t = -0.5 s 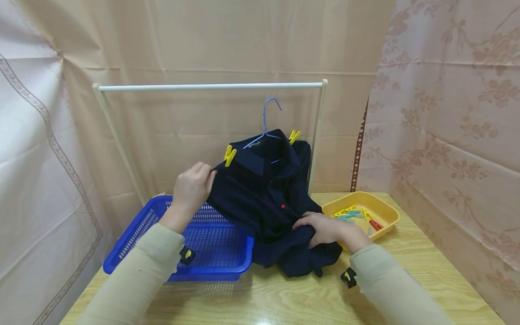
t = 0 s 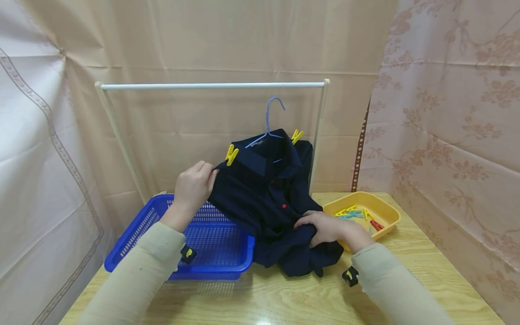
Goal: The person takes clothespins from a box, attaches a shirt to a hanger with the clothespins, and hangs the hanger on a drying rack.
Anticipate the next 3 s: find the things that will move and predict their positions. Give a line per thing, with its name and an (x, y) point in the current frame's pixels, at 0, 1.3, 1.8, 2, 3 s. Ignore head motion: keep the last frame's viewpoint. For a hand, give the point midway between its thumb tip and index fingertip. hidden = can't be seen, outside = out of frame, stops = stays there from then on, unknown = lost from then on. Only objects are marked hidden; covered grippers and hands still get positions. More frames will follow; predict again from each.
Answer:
right hand: (303, 238) (318, 183) (320, 158) (322, 147) (323, 135)

